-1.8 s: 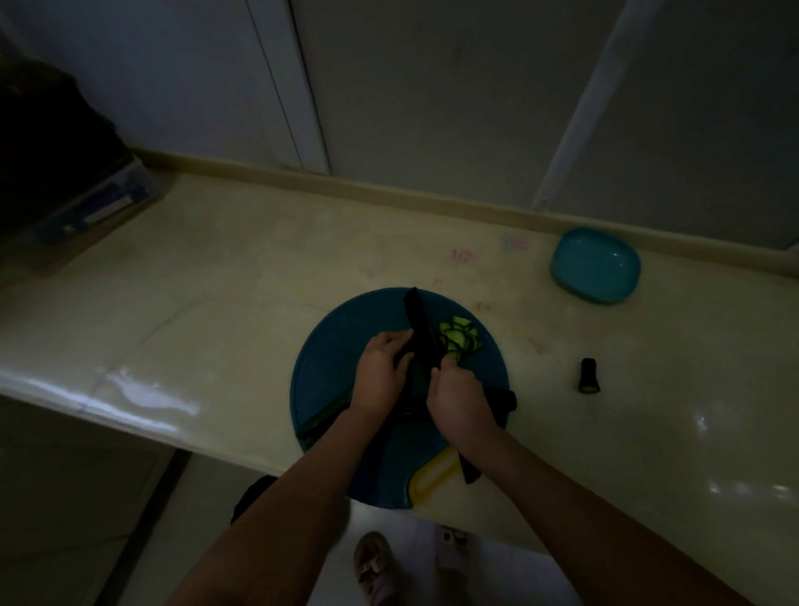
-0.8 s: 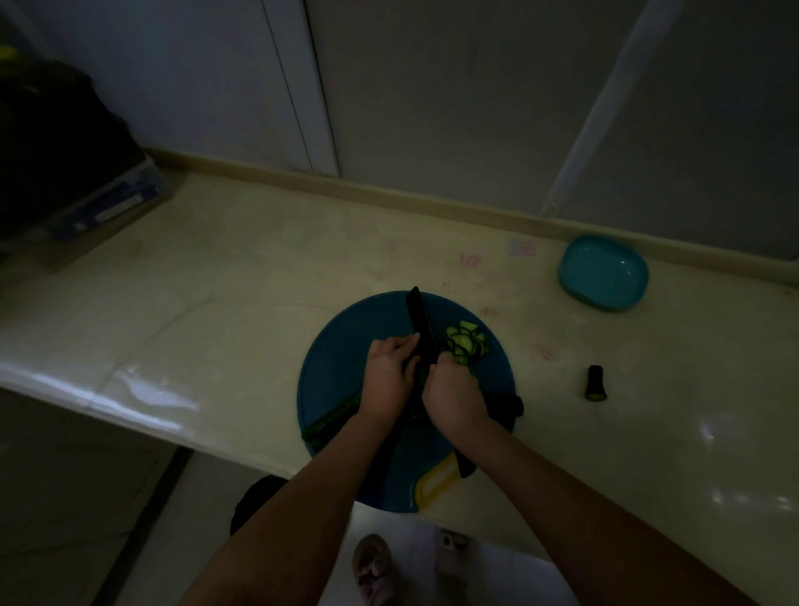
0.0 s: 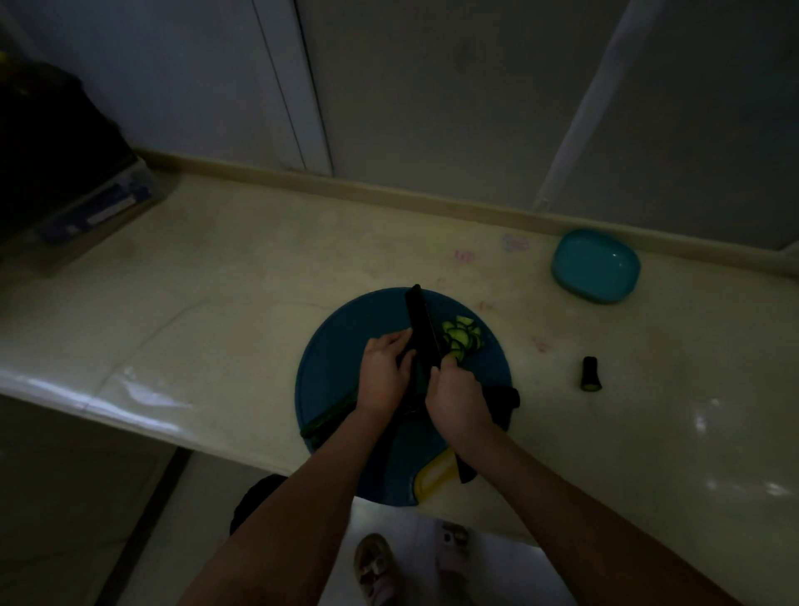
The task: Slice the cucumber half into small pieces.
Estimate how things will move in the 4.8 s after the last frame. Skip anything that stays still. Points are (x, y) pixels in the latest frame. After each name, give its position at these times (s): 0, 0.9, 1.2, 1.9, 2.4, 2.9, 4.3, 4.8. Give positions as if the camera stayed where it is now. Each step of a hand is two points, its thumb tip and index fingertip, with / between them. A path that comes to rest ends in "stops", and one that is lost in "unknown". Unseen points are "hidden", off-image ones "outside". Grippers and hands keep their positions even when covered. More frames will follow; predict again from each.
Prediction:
black kitchen knife: (428, 340) (425, 340) (424, 339) (426, 339) (423, 342) (414, 337) (413, 344) (424, 349)
left hand: (409, 352)/(408, 328) (406, 355)/(405, 329) (407, 358)/(407, 333) (405, 359)/(406, 333) (405, 359)/(406, 333) (405, 358)/(405, 332) (402, 360)/(402, 335) (397, 364)/(398, 335)
right hand: (436, 363)/(439, 370) (433, 365)/(438, 370) (432, 365)/(434, 368) (435, 362)/(437, 369) (430, 368)/(433, 371) (423, 365)/(422, 360) (421, 373)/(425, 359) (434, 376)/(437, 373)

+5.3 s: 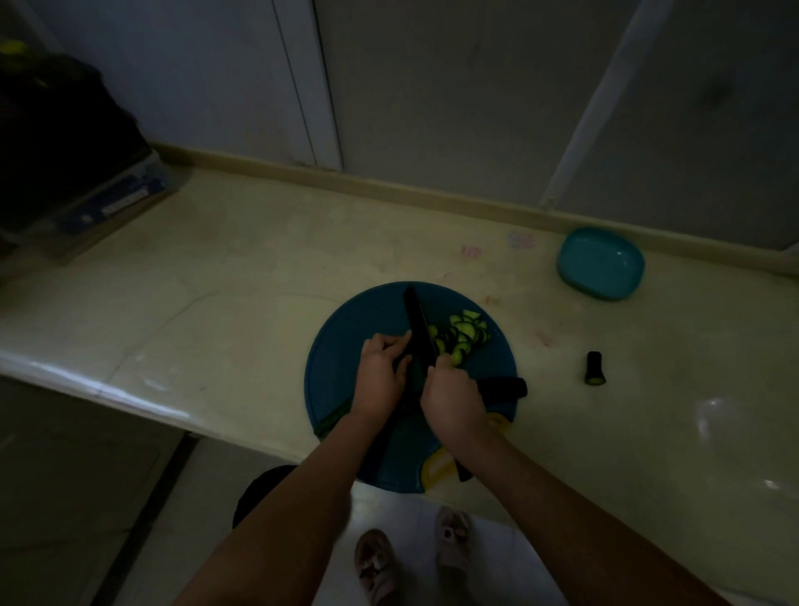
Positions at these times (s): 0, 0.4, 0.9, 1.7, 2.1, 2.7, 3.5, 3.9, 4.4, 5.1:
left hand: (405, 356)/(407, 328) (404, 359)/(407, 330) (405, 354)/(405, 332) (404, 356)/(404, 333) (404, 356)/(403, 332) (407, 354)/(403, 342) stops

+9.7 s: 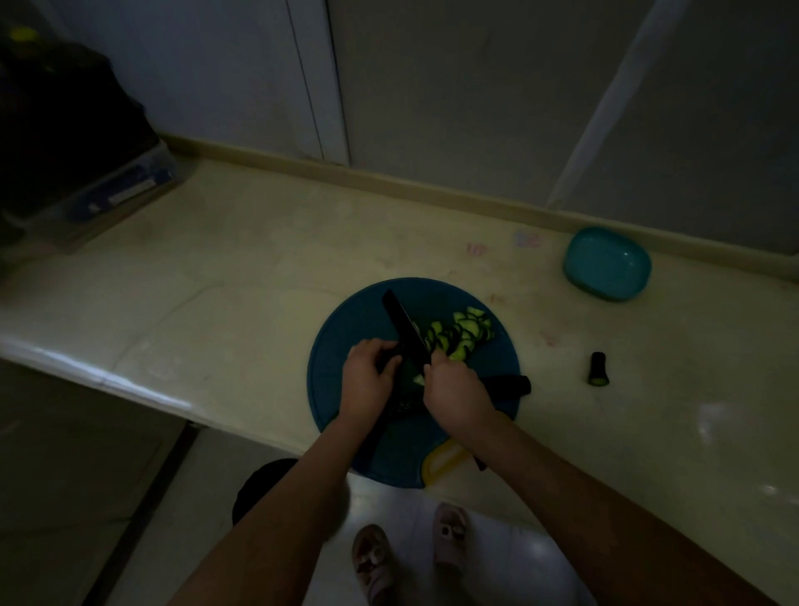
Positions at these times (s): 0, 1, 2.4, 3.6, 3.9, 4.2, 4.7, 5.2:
black kitchen knife: (415, 342) (401, 347) (501, 290) (497, 341) (498, 350) (503, 349) (495, 337) (530, 335)
shorter cucumber half: (362, 391) (343, 390) (405, 396) stops
long cucumber half: (419, 396) (419, 396) (377, 336) (390, 318) stops
left hand: (397, 356)/(396, 346) (386, 357)/(388, 346) (373, 349)/(367, 336) (458, 377)/(487, 310) (438, 372)/(451, 305) (453, 378)/(452, 290) (457, 373)/(483, 307) (454, 349)/(444, 285)
right hand: (427, 362)/(431, 360) (414, 378)/(412, 366) (509, 291)/(513, 304) (503, 337)/(504, 300) (505, 352)/(507, 319) (510, 378)/(525, 332) (488, 345)/(497, 306) (543, 377)/(566, 341)

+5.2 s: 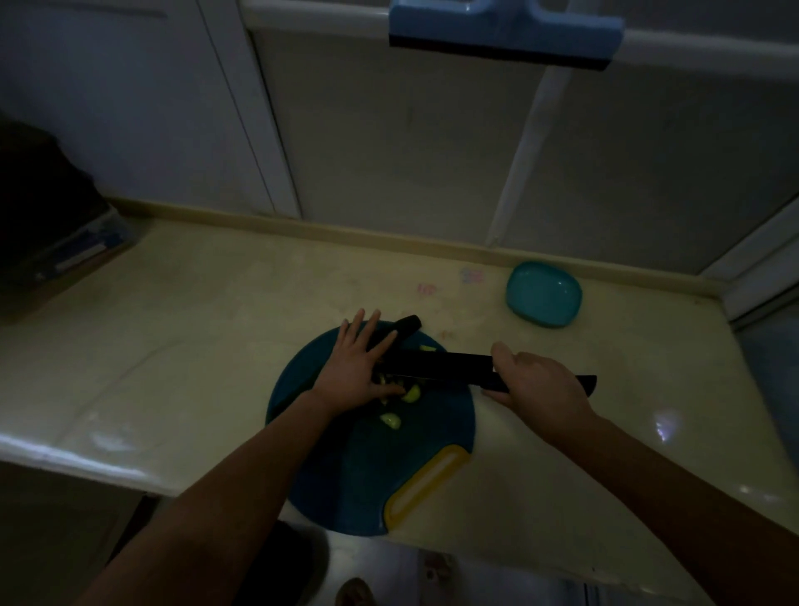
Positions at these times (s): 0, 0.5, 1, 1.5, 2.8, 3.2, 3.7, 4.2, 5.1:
black kitchen knife: (472, 370) (451, 372) (430, 442) (404, 415) (387, 424) (395, 421) (392, 423) (390, 427) (388, 429)
shorter cucumber half: (312, 457) (312, 457) (301, 480) (334, 507) (330, 479) (329, 482) (328, 496) (321, 493) (323, 503)
left hand: (406, 389)/(395, 327) (362, 382)/(354, 370) (333, 426)/(329, 402) (369, 452)/(362, 415) (371, 440)/(361, 428) (369, 440)/(360, 429) stops
right hand: (488, 409)/(503, 373) (481, 392)/(497, 395) (462, 448)/(482, 463) (430, 426)/(442, 433) (411, 431)/(417, 430) (419, 434)/(427, 436) (418, 435)/(426, 436) (416, 439)/(424, 438) (415, 441)/(424, 442)

